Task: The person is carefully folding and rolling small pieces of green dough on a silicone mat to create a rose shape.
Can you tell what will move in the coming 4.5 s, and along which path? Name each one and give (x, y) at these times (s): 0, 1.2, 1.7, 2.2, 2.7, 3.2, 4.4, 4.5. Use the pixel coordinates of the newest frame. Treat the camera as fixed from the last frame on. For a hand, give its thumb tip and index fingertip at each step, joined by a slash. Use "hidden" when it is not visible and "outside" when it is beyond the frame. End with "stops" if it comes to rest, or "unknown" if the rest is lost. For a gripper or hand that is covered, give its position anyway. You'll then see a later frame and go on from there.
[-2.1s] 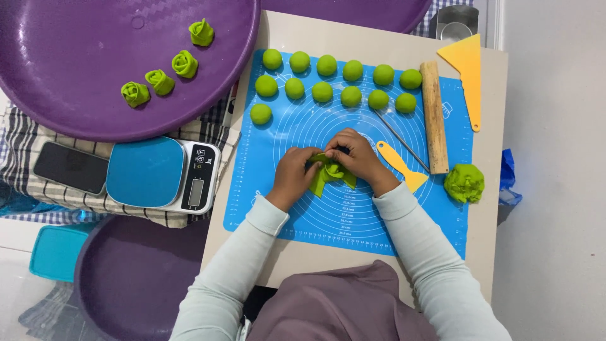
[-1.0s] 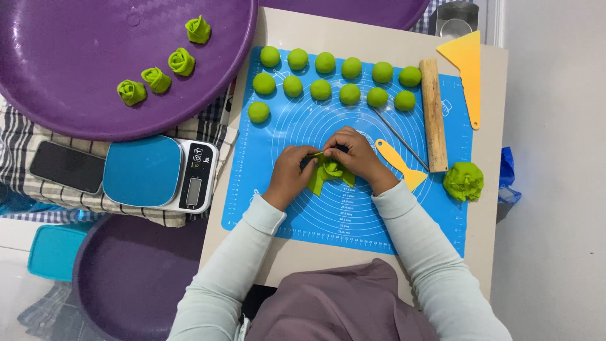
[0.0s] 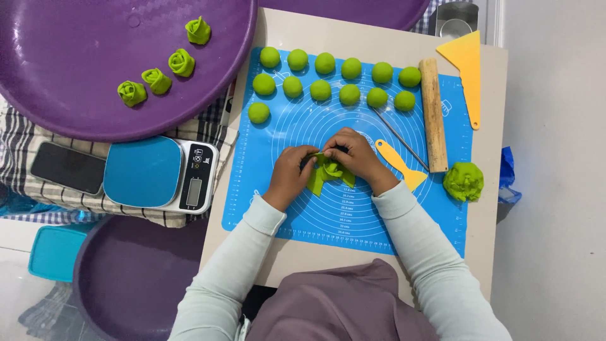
left hand: (314, 157)/(319, 150) (312, 159)/(316, 151) (316, 172)/(322, 159) (320, 179)/(323, 159) stops

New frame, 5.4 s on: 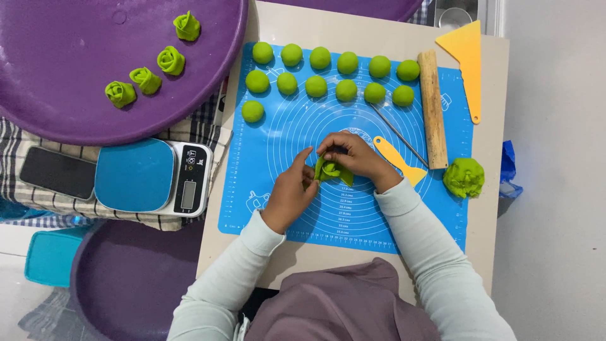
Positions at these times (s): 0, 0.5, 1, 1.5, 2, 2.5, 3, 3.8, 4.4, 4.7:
left hand: (315, 183)/(311, 149) (312, 183)/(313, 155) (309, 180)/(313, 168) (308, 179)/(312, 173) (309, 178)/(314, 167) (311, 182)/(313, 173) (307, 185)/(314, 172) (311, 184)/(314, 179) (307, 186)/(312, 169) (309, 187)/(314, 169)

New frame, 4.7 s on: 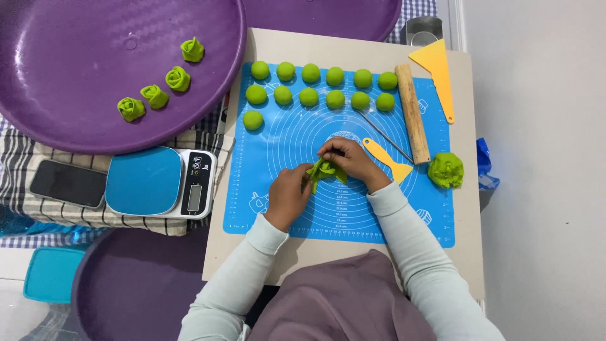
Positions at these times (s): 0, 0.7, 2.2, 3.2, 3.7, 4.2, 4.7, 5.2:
left hand: (308, 183)/(311, 167) (310, 184)/(312, 163) (309, 183)/(309, 159) (319, 185)/(321, 160) (324, 188)/(322, 161) (337, 205)/(317, 165) (346, 214)/(322, 171) (336, 204)/(307, 173)
right hand: (320, 155)/(317, 154) (321, 155)/(318, 153) (321, 155)/(319, 153) (318, 153)/(316, 153) (321, 152)/(315, 156) (328, 148)/(320, 159) (331, 146)/(319, 155) (329, 189)/(336, 176)

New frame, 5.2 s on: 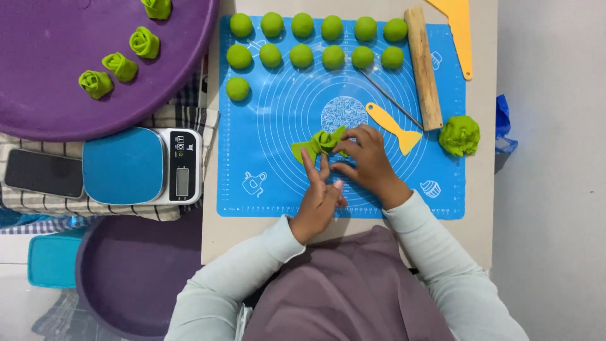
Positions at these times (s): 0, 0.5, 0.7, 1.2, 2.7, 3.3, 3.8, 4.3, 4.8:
left hand: (336, 185)/(303, 151) (336, 181)/(302, 148) (340, 185)/(306, 149) (315, 162)/(302, 141) (312, 153)/(308, 148) (312, 153)/(308, 148) stops
right hand: (328, 165)/(336, 150) (327, 154)/(329, 153) (329, 151)/(333, 152) (332, 149)/(342, 140) (323, 154)/(334, 132) (324, 154)/(334, 131) (324, 154)/(334, 129) stops

